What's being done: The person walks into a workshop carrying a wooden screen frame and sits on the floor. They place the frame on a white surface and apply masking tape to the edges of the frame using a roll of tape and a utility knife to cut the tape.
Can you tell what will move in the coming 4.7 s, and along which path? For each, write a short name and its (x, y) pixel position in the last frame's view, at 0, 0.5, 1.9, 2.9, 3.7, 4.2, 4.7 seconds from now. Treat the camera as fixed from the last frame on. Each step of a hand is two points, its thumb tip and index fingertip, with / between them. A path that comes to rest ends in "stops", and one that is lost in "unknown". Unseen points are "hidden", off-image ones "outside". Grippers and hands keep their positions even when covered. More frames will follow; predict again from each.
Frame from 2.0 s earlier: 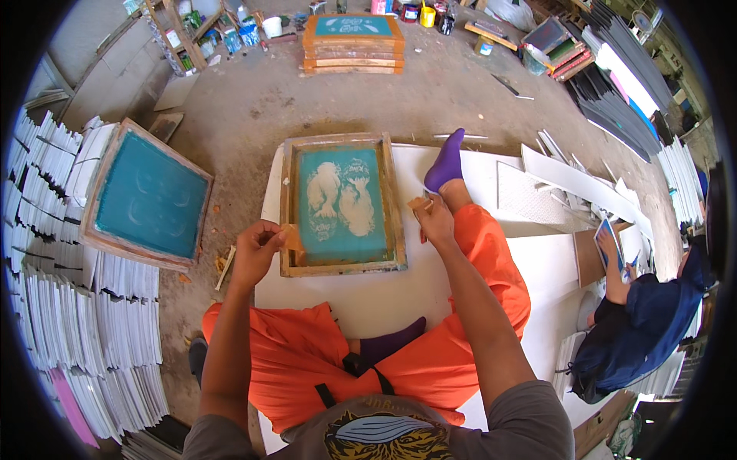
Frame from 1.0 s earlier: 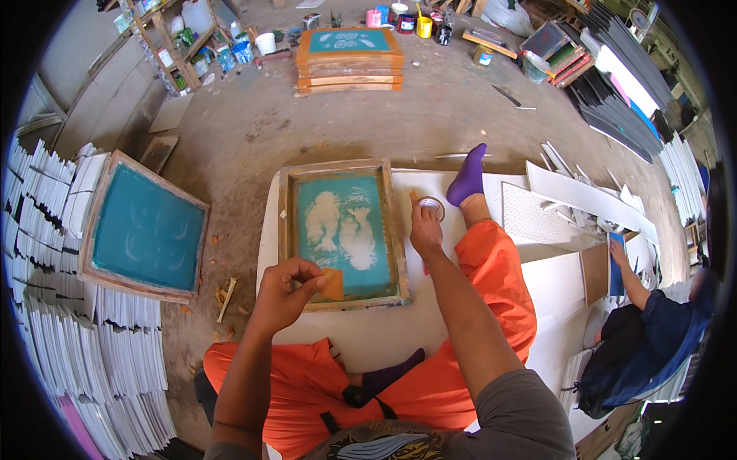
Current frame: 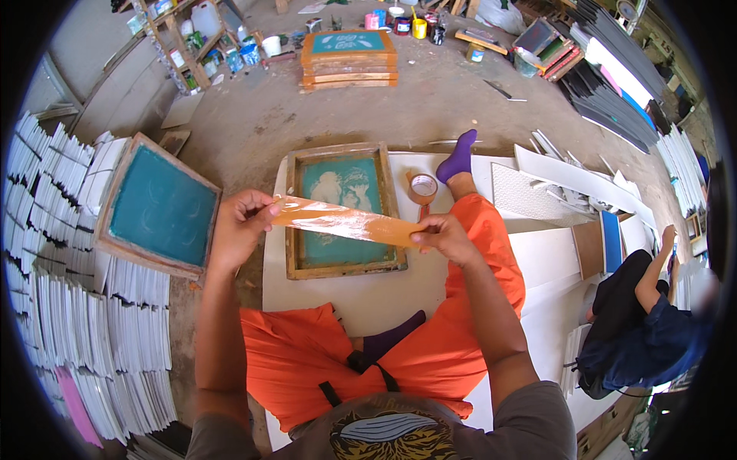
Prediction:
strip of brown tape: (346, 222) (352, 242) (347, 261) (347, 255) (359, 241) (351, 249) (348, 249)
left hand: (278, 205)/(276, 207) (296, 244)/(294, 242) (295, 268)/(297, 264) (317, 278)/(313, 262) (311, 262)/(316, 253) (294, 266)/(296, 256) (287, 255)/(290, 251)
right hand: (411, 238)/(410, 236) (418, 234)/(415, 232) (401, 258)/(398, 254) (396, 257)/(393, 252) (399, 234)/(397, 229) (402, 238)/(403, 240) (400, 241)/(400, 240)

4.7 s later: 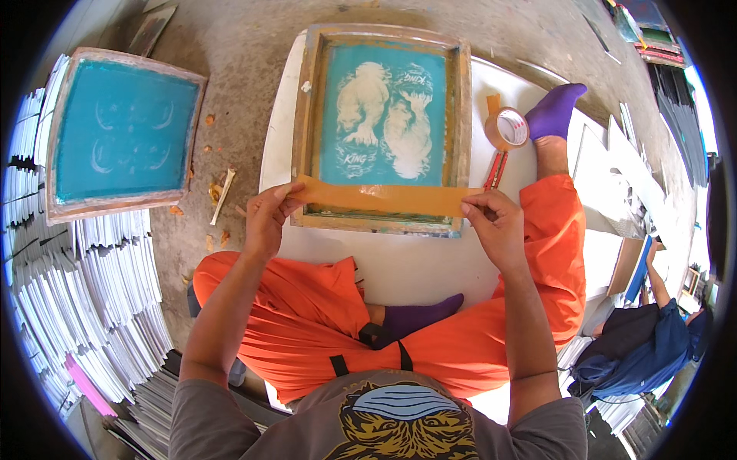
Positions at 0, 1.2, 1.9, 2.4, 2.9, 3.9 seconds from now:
strip of brown tape: (388, 199) (375, 207) (374, 220) stops
left hand: (292, 194)/(297, 184) (305, 199)/(302, 199) (302, 215)/(300, 211) (296, 221)/(310, 215) stops
right hand: (466, 206)/(466, 202) (449, 214)/(450, 210) (454, 227)/(447, 221) (458, 229)/(448, 221) (452, 232)/(442, 222) (451, 231)/(444, 220)

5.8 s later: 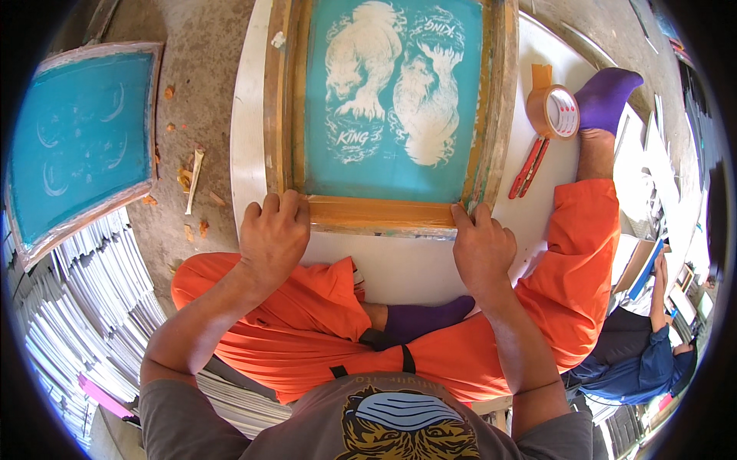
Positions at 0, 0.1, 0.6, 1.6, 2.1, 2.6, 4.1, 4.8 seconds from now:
strip of brown tape: (379, 214) (379, 214) (380, 213) (381, 213) (381, 213) (382, 209) (405, 209) (415, 208)
left hand: (295, 216)/(294, 206) (295, 216)/(294, 206) (294, 216)/(295, 205) (295, 215)/(293, 209) (297, 214)/(297, 208) (295, 207)/(292, 209) (403, 236)/(405, 210) (409, 219)/(405, 212)
right hand: (467, 226)/(462, 208) (466, 226)/(461, 208) (467, 228)/(462, 208) (467, 227)/(462, 210) (466, 224)/(464, 211) (465, 221)/(464, 212) (442, 223)/(441, 216) (441, 217)/(445, 214)

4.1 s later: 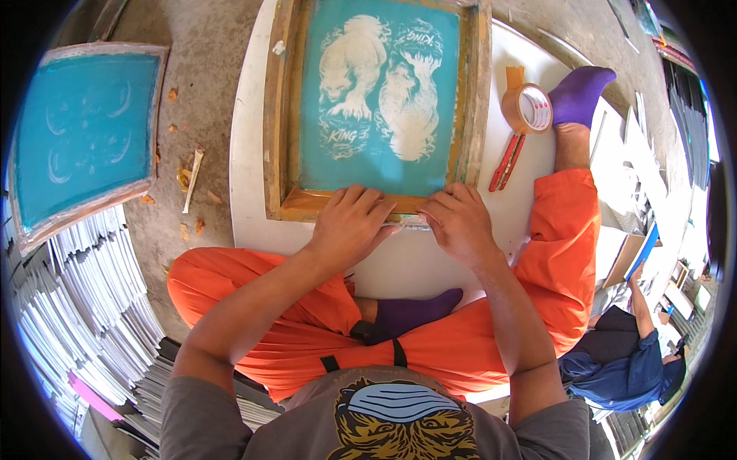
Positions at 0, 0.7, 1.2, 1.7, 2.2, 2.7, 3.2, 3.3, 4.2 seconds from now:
strip of brown tape: (391, 204) (401, 203) (386, 204) (359, 203) (353, 203) (349, 202) (347, 202) (347, 202) (340, 201)
left hand: (390, 229)/(392, 203) (396, 213)/(392, 207) (375, 223)/(374, 198) (283, 186)/(268, 162) (279, 168)/(272, 161) (290, 204)/(273, 216) (285, 193)/(276, 201) (286, 193)/(278, 199) (288, 190)/(284, 193)
right hand: (427, 216)/(426, 210) (426, 210)/(429, 208) (415, 225)/(422, 205) (406, 230)/(417, 210) (390, 233)/(401, 208) (370, 232)/(383, 208) (373, 235)/(379, 206) (372, 235)/(379, 206) (353, 233)/(361, 206)

